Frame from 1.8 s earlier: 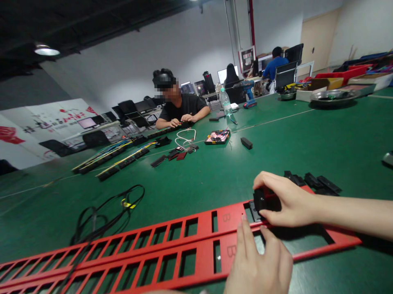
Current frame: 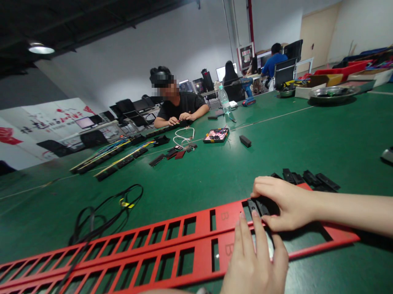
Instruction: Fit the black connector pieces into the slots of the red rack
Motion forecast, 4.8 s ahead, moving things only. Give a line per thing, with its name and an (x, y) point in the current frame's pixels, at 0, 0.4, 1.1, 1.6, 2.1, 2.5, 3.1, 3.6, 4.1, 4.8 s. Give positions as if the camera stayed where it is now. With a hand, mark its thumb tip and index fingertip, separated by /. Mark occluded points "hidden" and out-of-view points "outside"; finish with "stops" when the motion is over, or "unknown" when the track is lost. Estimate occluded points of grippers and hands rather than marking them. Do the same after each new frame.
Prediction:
right hand: (267, 217)/(258, 206) (267, 217)/(257, 206) (266, 217)/(257, 206) (265, 219)/(257, 206) (266, 221)/(257, 207) (266, 221)/(256, 209) (271, 223)/(265, 218) (274, 232)/(268, 223) (274, 186)/(267, 193) (271, 187)/(264, 189)

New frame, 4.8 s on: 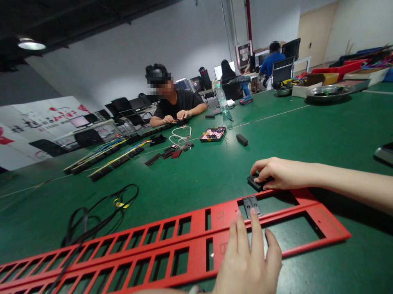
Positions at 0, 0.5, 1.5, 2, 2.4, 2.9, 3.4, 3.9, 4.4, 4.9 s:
bunch of black connector pieces: (257, 181) (259, 182) (256, 182) (255, 183) (255, 182) (255, 182) (255, 182) (254, 183) (247, 240) (251, 233)
left hand: (272, 257)/(270, 234) (272, 257)/(270, 234) (274, 257)/(270, 234) (273, 258)/(269, 234) (272, 258)/(269, 233) (271, 258)/(269, 233) (272, 259)/(270, 234) (269, 251)/(249, 207) (258, 237)/(255, 210) (263, 240)/(257, 208)
right hand: (266, 186)/(259, 188) (277, 184)/(257, 181) (263, 190)/(248, 180) (262, 189)/(246, 181) (262, 189)/(248, 183) (261, 189)/(246, 180) (260, 188)/(246, 181) (267, 196)/(243, 176) (277, 285)/(241, 238) (272, 257)/(259, 237)

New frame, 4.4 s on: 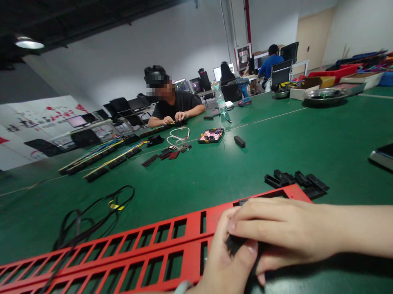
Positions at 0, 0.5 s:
bunch of black connector pieces: (241, 245) (245, 238)
right hand: (270, 291)/(234, 242) (265, 262)/(253, 242)

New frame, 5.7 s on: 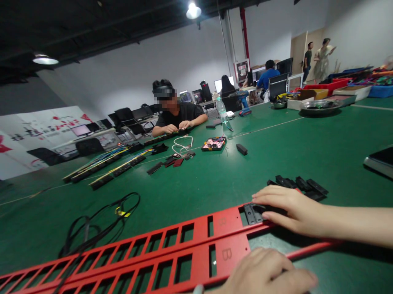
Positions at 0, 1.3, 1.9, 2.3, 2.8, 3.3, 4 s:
left hand: (301, 292)/(307, 276) (286, 263)/(278, 222) (294, 284)/(310, 258) (300, 287)/(308, 266) (299, 290)/(308, 268) (301, 289)/(309, 267) (301, 292)/(306, 267)
right hand: (270, 219)/(253, 207) (292, 261)/(265, 232) (281, 212)/(272, 201) (282, 215)/(270, 202) (279, 216)/(267, 199) (279, 217)/(268, 201) (279, 218)/(270, 203)

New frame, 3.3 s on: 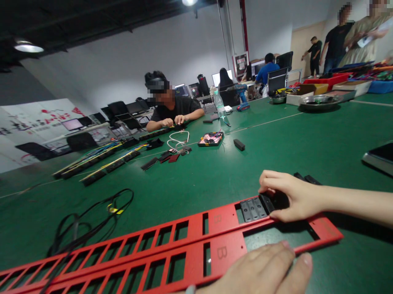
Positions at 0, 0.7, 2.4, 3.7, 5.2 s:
right hand: (276, 215)/(265, 199) (276, 216)/(267, 201) (273, 217)/(264, 201) (272, 218)/(268, 204) (278, 220)/(267, 214)

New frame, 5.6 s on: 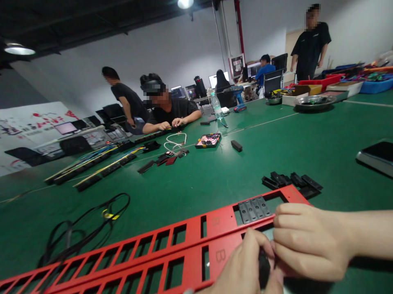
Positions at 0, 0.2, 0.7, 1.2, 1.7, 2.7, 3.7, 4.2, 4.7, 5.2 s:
bunch of black connector pieces: (263, 267) (268, 269) (272, 263) hidden hidden hidden hidden hidden hidden hidden
black connector piece: hidden hidden hidden (267, 198) (266, 194) (272, 202) stops
left hand: (280, 273)/(274, 256) (279, 283)/(274, 248) outside/(273, 240) outside/(281, 247) outside/(301, 272) (298, 291)/(300, 275) unknown
right hand: (288, 272)/(278, 271) outside (289, 290)/(278, 292) (272, 212)/(265, 191) (272, 203)/(261, 185) (281, 216)/(269, 197) (280, 217)/(267, 201) (279, 218)/(267, 202) (279, 219)/(269, 207) (279, 217)/(264, 205)

